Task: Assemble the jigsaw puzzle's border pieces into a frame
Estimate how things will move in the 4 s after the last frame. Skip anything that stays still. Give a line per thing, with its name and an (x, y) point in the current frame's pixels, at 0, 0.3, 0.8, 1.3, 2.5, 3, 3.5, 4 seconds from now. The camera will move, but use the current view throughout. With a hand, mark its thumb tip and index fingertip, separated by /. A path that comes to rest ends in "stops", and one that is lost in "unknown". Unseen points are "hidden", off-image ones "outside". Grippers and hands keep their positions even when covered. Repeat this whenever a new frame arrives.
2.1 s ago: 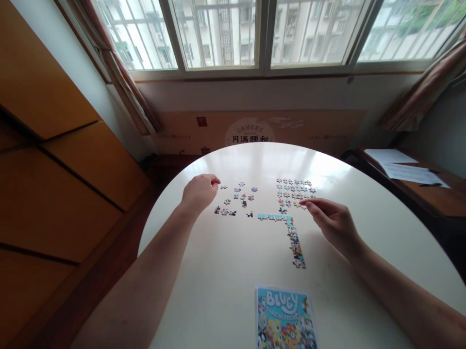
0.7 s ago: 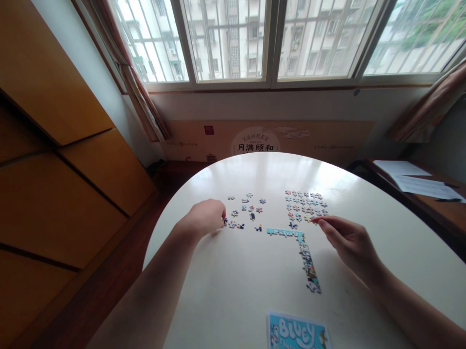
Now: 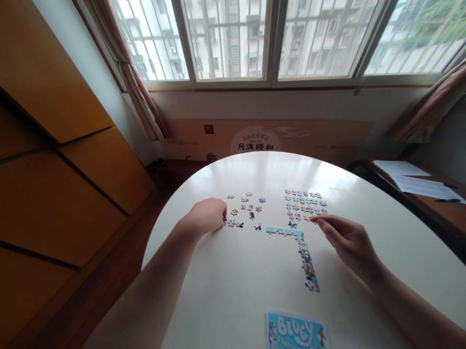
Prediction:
right hand: (318, 222)/(312, 221) (318, 222)/(312, 221) (320, 219)/(314, 219) (323, 216)/(314, 216) (316, 244)/(307, 248) (315, 251)/(309, 256) (318, 257)/(313, 264) (321, 266)/(315, 273)

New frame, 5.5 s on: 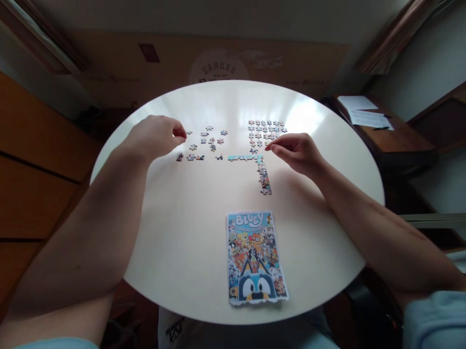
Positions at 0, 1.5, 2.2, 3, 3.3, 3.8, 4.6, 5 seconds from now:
pink patterned jigsaw edge piece: (221, 142) (221, 142) (221, 142) (221, 142) (221, 142) (216, 142) (255, 159) (268, 185)
left hand: (183, 140)/(183, 140) (165, 129)/(171, 130) (207, 140)/(211, 138) (216, 142)/(217, 142) (210, 140)/(212, 140) (213, 143)/(214, 143) (252, 168)/(246, 169) (259, 179)/(259, 182)
right hand: (273, 149)/(266, 152) (278, 141)/(272, 143) (275, 138)/(269, 141) (280, 132)/(271, 134) (281, 132)/(272, 134) (279, 134)/(270, 137) (265, 166)/(259, 169) (276, 190)/(270, 192)

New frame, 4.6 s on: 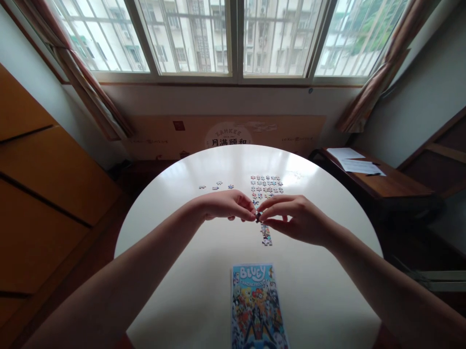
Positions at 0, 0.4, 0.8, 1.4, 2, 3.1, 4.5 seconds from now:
pink patterned jigsaw edge piece: (258, 216) (270, 237) (268, 248) stops
left hand: (256, 222)/(252, 222) (263, 231)/(263, 233) (259, 231)/(268, 237) (260, 239)/(268, 245) (258, 238)/(268, 245) (260, 234)/(256, 237) (254, 263)/(237, 252)
right hand: (266, 222)/(261, 225) (276, 243)/(272, 244) (274, 252)/(270, 253) (274, 249)/(270, 251) (280, 243)/(274, 246) (281, 241)/(276, 243) (269, 194)/(267, 195)

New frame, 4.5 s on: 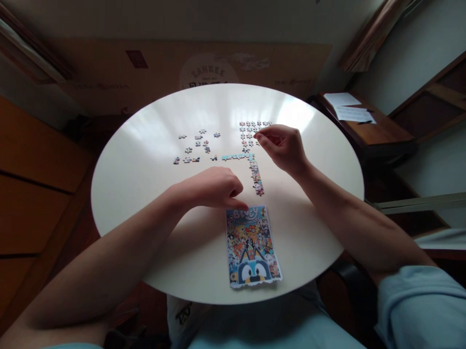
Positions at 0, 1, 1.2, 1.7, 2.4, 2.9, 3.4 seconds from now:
left hand: (242, 208)/(224, 200) (241, 208)/(226, 201) (242, 210)/(226, 202) (247, 206)/(224, 200) (207, 137)/(194, 158) (136, 111)/(152, 133) (154, 114)/(164, 127)

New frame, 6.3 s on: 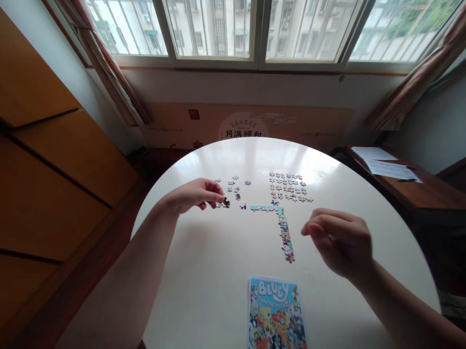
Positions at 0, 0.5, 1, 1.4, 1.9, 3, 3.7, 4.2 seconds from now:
dark jigsaw corner piece: (226, 203) (275, 220) (277, 224) (296, 242) (301, 248) (292, 262) stops
left hand: (225, 202)/(222, 202) (274, 223)/(262, 221) (277, 230)/(267, 228) (279, 236)/(280, 235) (278, 241)/(286, 242) (282, 250)/(294, 260) (277, 246)/(294, 257) (277, 244)/(293, 258)
right hand: (310, 227)/(306, 243) (284, 230)/(282, 229) (286, 232)/(282, 235) (305, 245)/(300, 247) (307, 253)/(305, 254) (300, 267)/(295, 268) (303, 255)/(299, 255) (301, 261)/(296, 263)

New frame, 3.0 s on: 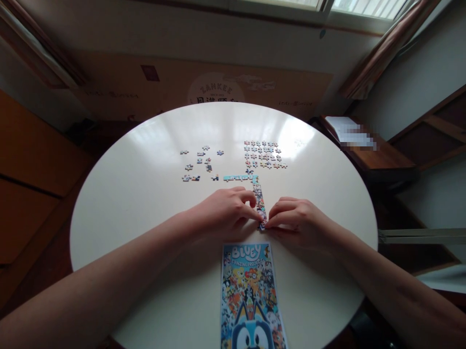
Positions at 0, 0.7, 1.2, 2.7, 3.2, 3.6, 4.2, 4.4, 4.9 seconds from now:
left hand: (252, 218)/(264, 225) (249, 215)/(265, 223) (248, 214)/(264, 224) (212, 179)/(221, 183) (216, 180)/(218, 185) stops
right hand: (270, 231)/(266, 233) (273, 220)/(269, 220) (271, 226)/(267, 228) (274, 212)/(268, 216) (272, 209)/(268, 215) (271, 211)/(266, 216) stops

